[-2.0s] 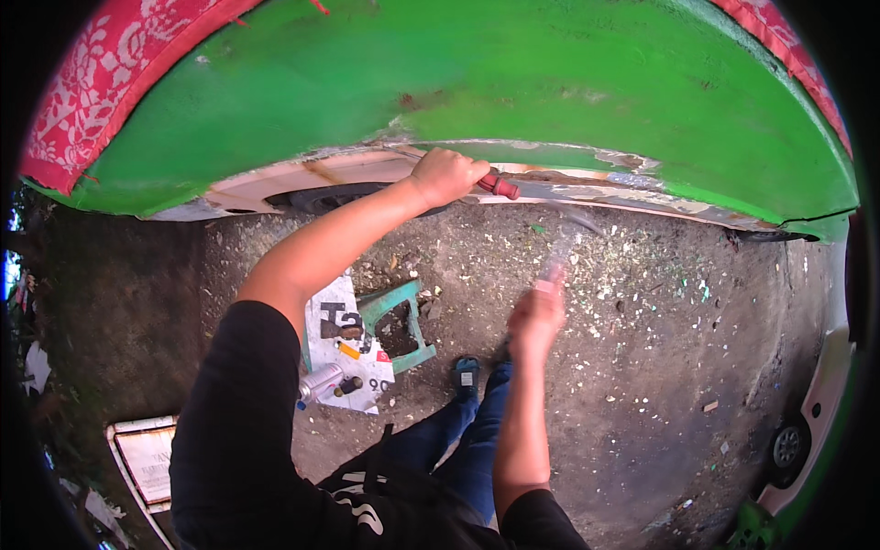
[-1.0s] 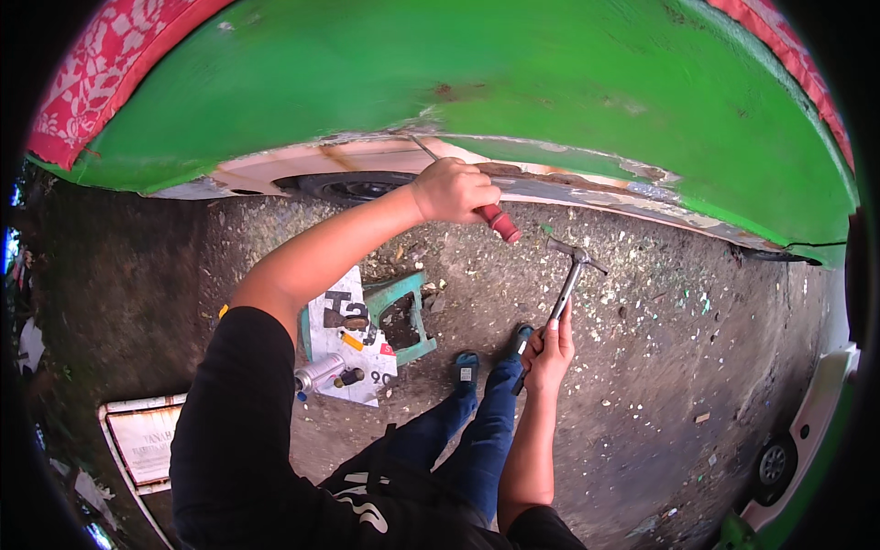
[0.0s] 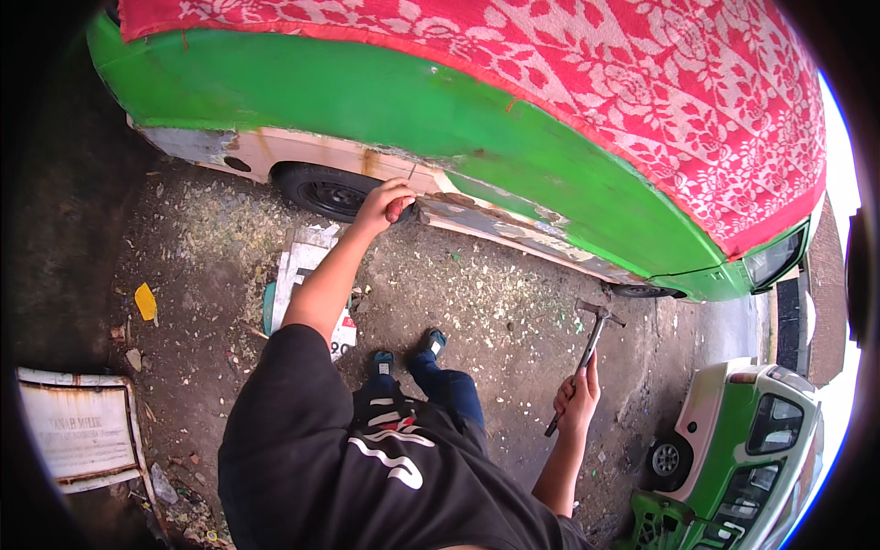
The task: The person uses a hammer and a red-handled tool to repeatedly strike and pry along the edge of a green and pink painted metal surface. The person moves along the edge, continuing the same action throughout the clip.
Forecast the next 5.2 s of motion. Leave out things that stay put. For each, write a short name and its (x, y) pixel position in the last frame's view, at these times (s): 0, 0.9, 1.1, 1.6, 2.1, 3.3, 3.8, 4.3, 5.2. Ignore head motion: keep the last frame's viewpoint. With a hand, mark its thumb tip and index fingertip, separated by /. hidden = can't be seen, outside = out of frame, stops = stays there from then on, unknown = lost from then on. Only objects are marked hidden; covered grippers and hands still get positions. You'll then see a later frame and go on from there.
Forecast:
metal hammer with black grip: (587, 353) (574, 254) (572, 237) (555, 221) (546, 222) (477, 178) (502, 213) (516, 239) (458, 199)
red-handled screwdriver: (400, 202) (415, 200) (418, 199) (425, 196) (421, 194) (410, 170) (419, 202) (420, 197) (421, 181)
left hand: (410, 202)/(413, 192) (431, 195)/(425, 190) (432, 195)/(426, 190) (431, 194)/(433, 183) (427, 192)/(430, 185) (423, 172)/(426, 169) (427, 202)/(432, 191) (425, 194)/(431, 186) (428, 179)/(433, 174)
right hand: (582, 369)/(592, 351) (577, 271)/(575, 253) (578, 252)/(574, 235) (559, 240)/(558, 219) (548, 239)/(548, 221) (490, 209)/(492, 180) (501, 245)/(501, 227) (516, 263)/(517, 251) (482, 235)/(477, 204)

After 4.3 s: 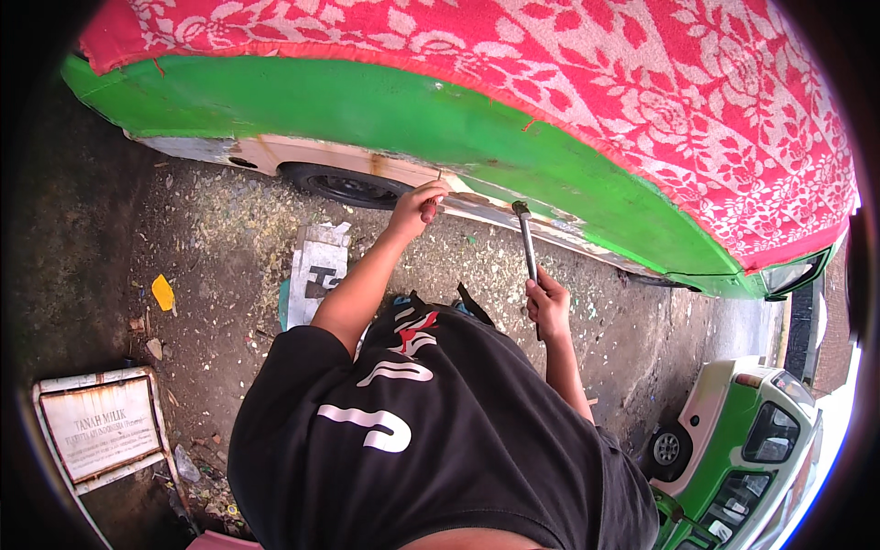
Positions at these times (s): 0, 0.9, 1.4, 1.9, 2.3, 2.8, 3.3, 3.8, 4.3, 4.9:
metal hammer with black grip: (529, 254) (469, 222) (488, 207) (523, 254) (514, 262) (505, 257) (465, 197) (490, 197) (515, 246) (531, 250)
red-handled screwdriver: (432, 203) (433, 186) (429, 174) (425, 187) (436, 199) (440, 184) (436, 169) (421, 187) (421, 204) (426, 191)
left hand: (438, 200)/(443, 193) (440, 184)/(446, 178) (439, 173)/(442, 168) (434, 185)/(438, 178) (440, 199)/(448, 188) (445, 182)/(450, 177) (450, 171)/(453, 169) (429, 187)/(431, 183) (431, 200)/(436, 194) (440, 187)/(439, 181)
right hand: (528, 282)/(530, 266) (493, 259)/(489, 230) (501, 246)/(503, 216) (523, 279)/(517, 284) (518, 291)/(513, 293) (511, 288)/(514, 279) (486, 235)/(485, 204) (501, 234)/(505, 205) (516, 275)/(524, 257) (532, 280)/(536, 271)

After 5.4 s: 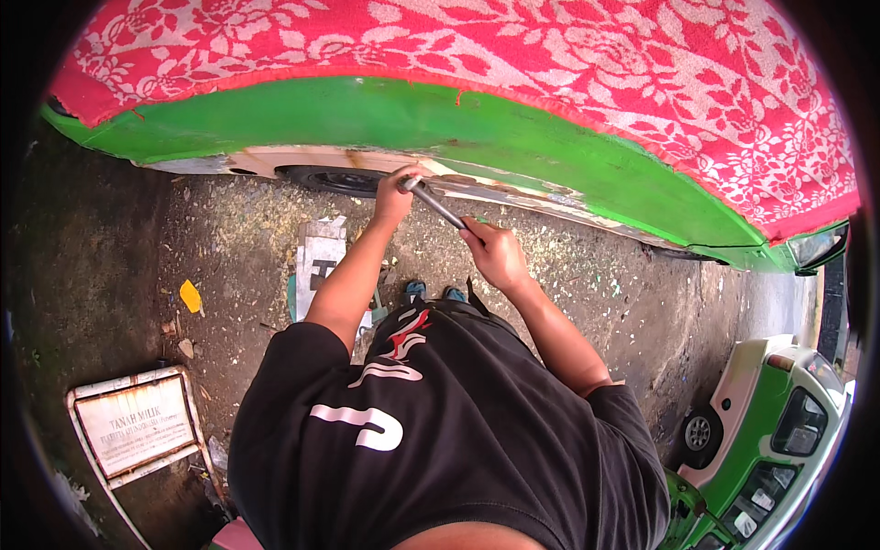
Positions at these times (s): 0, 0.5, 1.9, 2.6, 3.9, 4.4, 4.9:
metal hammer with black grip: (439, 209) (524, 244) (505, 246) (438, 223) (451, 186) (448, 181) (437, 169)
red-handled screwdriver: (406, 183) (403, 218) (411, 193) (414, 183) (418, 164) (413, 159) (411, 149)
left hand: (415, 178)/(417, 174) (411, 212)/(412, 206) (415, 190)/(420, 178) (420, 180)/(423, 170) (421, 158)/(422, 154) (422, 151)/(423, 147) (420, 151)/(422, 147)
right hand: (469, 233)/(470, 217) (528, 268)/(525, 268) (508, 270)/(505, 280) (459, 255)/(452, 228) (466, 220)/(464, 188) (468, 208)/(466, 175) (459, 204)/(457, 175)

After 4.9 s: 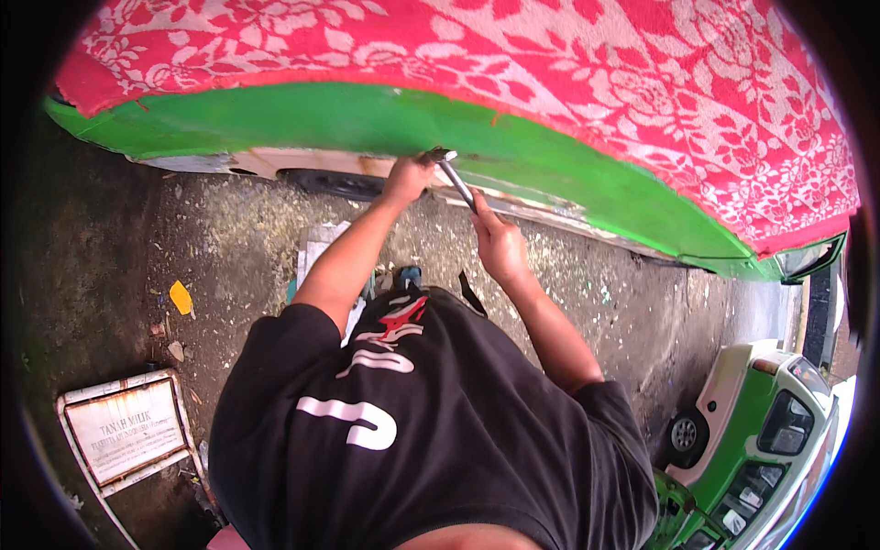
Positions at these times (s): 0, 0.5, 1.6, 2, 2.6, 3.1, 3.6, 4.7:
metal hammer with black grip: (459, 186) (528, 217) (482, 186) (483, 180) (480, 179) (511, 201) (517, 226) (545, 249)
red-handled screwdriver: (425, 161) (393, 196) (422, 164) (425, 161) (425, 157) (403, 179) (428, 204) (461, 206)
left hand: (435, 163)/(436, 160) (411, 191)/(413, 185) (429, 167)/(432, 163) (432, 165)/(432, 157) (436, 164)/(433, 161) (420, 177)/(421, 172) (430, 211)/(441, 198) (456, 207)/(467, 200)
right hand: (479, 221)/(478, 193) (524, 244)/(522, 238) (495, 226)/(496, 200) (492, 214)/(488, 182) (495, 213)/(491, 184) (517, 227)/(516, 223) (523, 249)/(521, 256) (547, 271)/(541, 280)

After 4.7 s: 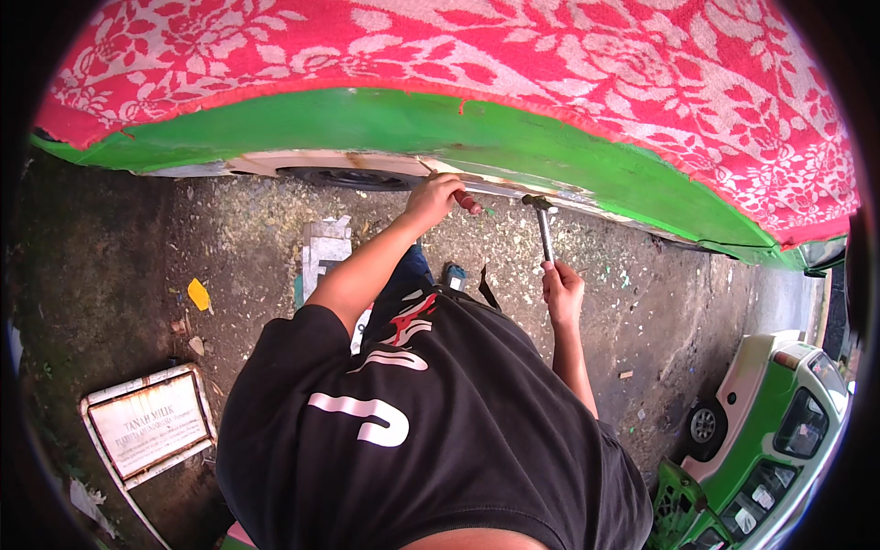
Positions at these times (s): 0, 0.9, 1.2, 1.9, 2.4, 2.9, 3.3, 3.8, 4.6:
metal hammer with black grip: (546, 239) (530, 235) (520, 233) (519, 236) (506, 222) (446, 171) (473, 156) (493, 169) (501, 199)
red-handled screwdriver: (457, 194) (422, 200) (417, 196) (415, 194) (418, 177) (424, 159) (424, 152) (400, 195) (416, 204)
left hand: (451, 195)/(462, 188) (424, 196)/(429, 183) (420, 194)/(427, 180) (420, 193)/(426, 179) (425, 171)/(426, 166) (430, 160)/(430, 157) (428, 154)/(428, 149) (410, 187)/(413, 182) (420, 203)/(428, 189)
right hand: (547, 263)/(542, 272) (532, 260)/(534, 261) (525, 259)/(530, 259) (524, 261)/(529, 260) (513, 250)/(517, 244) (479, 201)/(464, 175) (485, 196)/(477, 164) (506, 203)/(507, 173) (512, 232)/(515, 207)

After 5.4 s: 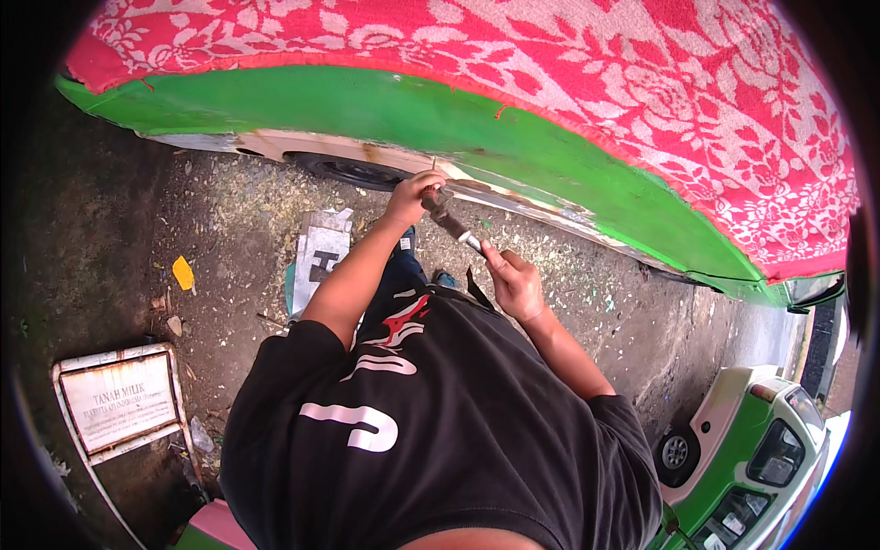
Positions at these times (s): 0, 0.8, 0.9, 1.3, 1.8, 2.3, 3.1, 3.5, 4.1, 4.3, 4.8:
metal hammer with black grip: (466, 238) (460, 233) (455, 226) (465, 206) (481, 161) (465, 162) (497, 153) (520, 188) (513, 191) (488, 174) (467, 160)
red-handled screwdriver: (430, 191) (430, 183) (431, 177) (429, 164) (433, 154) (432, 145) (414, 140) (398, 164) (424, 160) (434, 155) (431, 146)
left hand: (436, 190)/(440, 181) (437, 181)/(443, 172) (433, 181)/(441, 169) (439, 164)/(442, 160) (440, 157)/(445, 157) (443, 153)/(445, 152) (431, 150)/(433, 147) (419, 161)/(422, 159) (436, 161)/(438, 159) (440, 158)/(443, 157) (443, 155)/(444, 143)
right hand: (491, 265)/(478, 242) (490, 257)/(473, 234) (489, 255)/(471, 231) (491, 238)/(479, 210) (501, 192)/(497, 164) (491, 194)/(484, 167) (510, 190)/(511, 163) (526, 219)/(530, 195) (521, 221)/(526, 194) (504, 215)/(502, 184) (495, 190)/(488, 161)

